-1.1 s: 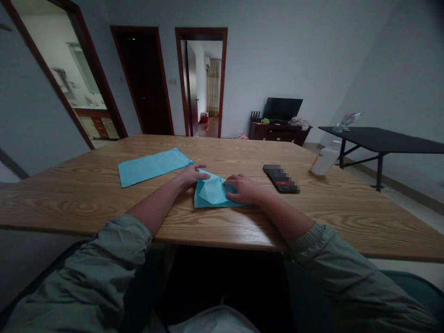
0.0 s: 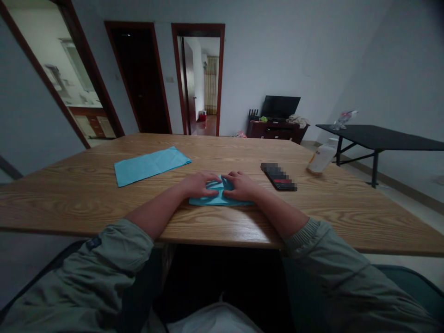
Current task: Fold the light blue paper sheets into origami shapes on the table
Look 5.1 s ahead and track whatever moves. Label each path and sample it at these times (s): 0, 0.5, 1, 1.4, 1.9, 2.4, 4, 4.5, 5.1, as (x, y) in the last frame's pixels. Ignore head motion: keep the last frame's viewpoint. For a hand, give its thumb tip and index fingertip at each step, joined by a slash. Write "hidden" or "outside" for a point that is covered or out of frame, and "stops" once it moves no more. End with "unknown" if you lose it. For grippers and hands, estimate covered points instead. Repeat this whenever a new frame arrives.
light blue paper sheet: (220, 192) (220, 191) (234, 160) (213, 167) (218, 179) (219, 188) (226, 187) (226, 189) (223, 187)
left hand: (216, 195)/(223, 184) (215, 186)/(221, 173) (221, 176)/(222, 158) (205, 159)/(206, 150) (204, 173)/(201, 163) (216, 185)/(217, 182) (218, 195)/(219, 186) (218, 196)/(220, 187) (218, 204)/(222, 187)
right hand: (225, 193)/(221, 176) (226, 193)/(223, 176) (248, 151)/(243, 152) (237, 154)/(235, 147) (235, 173)/(234, 172) (230, 183)/(226, 177) unknown

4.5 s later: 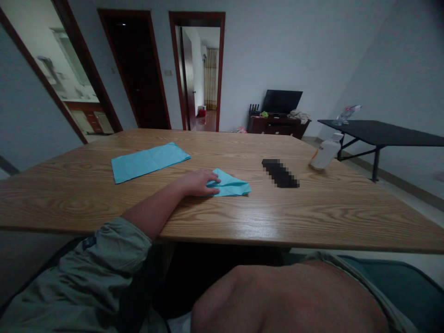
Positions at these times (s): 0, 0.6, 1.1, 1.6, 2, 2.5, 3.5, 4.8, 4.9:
light blue paper sheet: (226, 185) (223, 183) (220, 180) (221, 181) (220, 181) (219, 180) (224, 177) (224, 174) (222, 174)
left hand: (218, 192)/(220, 183) (218, 201)/(222, 183) (214, 187)/(219, 182) (212, 188)/(220, 182) (206, 184)/(214, 179) (202, 176)/(201, 174) (220, 188)/(222, 183) (215, 178)/(219, 171) (210, 172)/(213, 163)

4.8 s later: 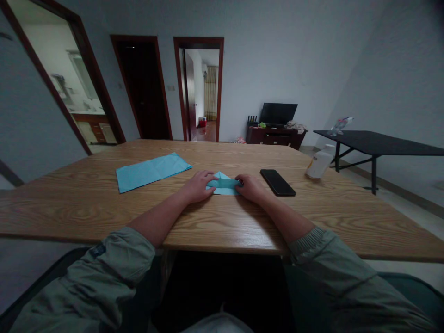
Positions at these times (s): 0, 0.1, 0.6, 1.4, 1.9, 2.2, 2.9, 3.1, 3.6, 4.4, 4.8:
left hand: (215, 188)/(219, 180) (210, 182)/(214, 173) (204, 183)/(207, 181) (205, 187)/(209, 168) (206, 189)/(213, 182) (208, 191)/(215, 185) (207, 183)/(212, 181) (206, 183)/(208, 177) (205, 181)/(206, 183) (223, 196)/(223, 185) (220, 193)/(218, 186)
right hand: (239, 187)/(236, 182) (239, 188)/(236, 185) (240, 190)/(234, 183) (243, 190)/(235, 186) (243, 190)/(234, 186) (241, 190)/(233, 187) (236, 184)/(233, 185) (236, 184)/(235, 180) (240, 183)/(237, 182) (224, 194)/(221, 184) (236, 186)/(237, 186)

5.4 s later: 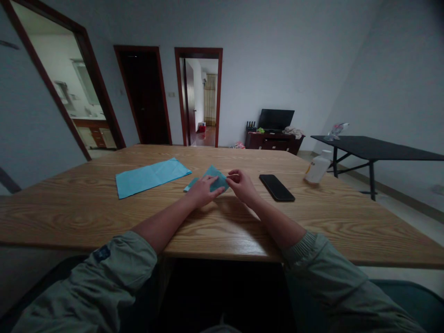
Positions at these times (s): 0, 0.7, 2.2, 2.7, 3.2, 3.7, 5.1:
light blue paper sheet: (214, 179) (220, 168) (218, 190) (220, 192) (220, 191) (219, 190) (219, 187)
left hand: (223, 189)/(220, 179) (203, 168)/(201, 165) (201, 191)/(202, 190) (211, 204)/(214, 197) (209, 190)/(212, 187) (197, 196)/(204, 195) (201, 191)/(199, 183)
right hand: (226, 179)/(228, 175) (240, 169)/(244, 161) (239, 190)/(234, 187) (230, 200)/(232, 193) (234, 192)/(233, 193) (241, 198)/(233, 196) (239, 189)/(242, 188)

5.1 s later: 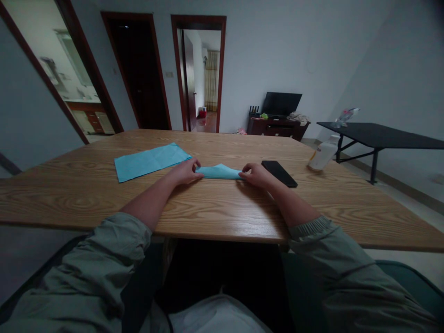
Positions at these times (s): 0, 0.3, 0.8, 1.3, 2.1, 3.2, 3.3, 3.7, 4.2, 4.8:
light blue paper sheet: (220, 172) (220, 173) (220, 172) (221, 172) (218, 175) (219, 171) (219, 171) (221, 172) (224, 171) (229, 153)
left hand: (202, 176)/(199, 168) (202, 176)/(199, 169) (203, 176)/(201, 170) (203, 173)/(203, 171) (199, 176)/(202, 174) (222, 187)/(217, 173) (223, 185)/(215, 172) (216, 182)/(210, 171) (211, 177)/(208, 175) (218, 158)/(211, 161)
right hand: (241, 174)/(244, 174) (239, 176)/(243, 172) (240, 177)/(239, 177) (241, 176)/(239, 177) (237, 175)/(238, 174) (219, 179)/(223, 172) (220, 178)/(227, 169) (224, 179)/(235, 168) (227, 180)/(236, 170) (231, 159)/(227, 161)

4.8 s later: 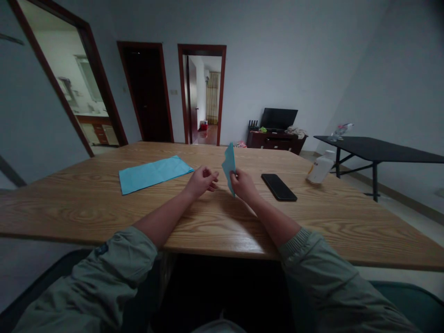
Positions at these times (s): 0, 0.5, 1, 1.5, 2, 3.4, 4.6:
light blue paper sheet: (230, 166) (215, 163) (215, 163) (214, 168) (218, 173) (219, 176) (223, 193)
left hand: (219, 172)/(212, 175) (219, 175)/(217, 170) (217, 174)/(218, 166) (211, 176)/(211, 165) (208, 174)/(212, 163) (213, 179)/(211, 168) (215, 195)/(216, 194)
right hand: (232, 173)/(228, 175) (215, 182)/(214, 168) (215, 178)/(218, 162) (217, 180)/(219, 162) (226, 174)/(224, 161) (228, 178)/(228, 165) (232, 197)/(230, 197)

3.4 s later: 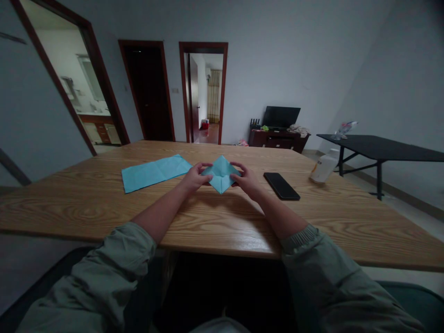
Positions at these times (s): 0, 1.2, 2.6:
light blue paper sheet: (221, 175) (225, 192) (224, 196)
left hand: (215, 177)/(213, 167) (217, 193)/(218, 193) (222, 195)/(220, 182)
right hand: (230, 176)/(230, 164) (234, 196)/(232, 196) (227, 191)/(231, 181)

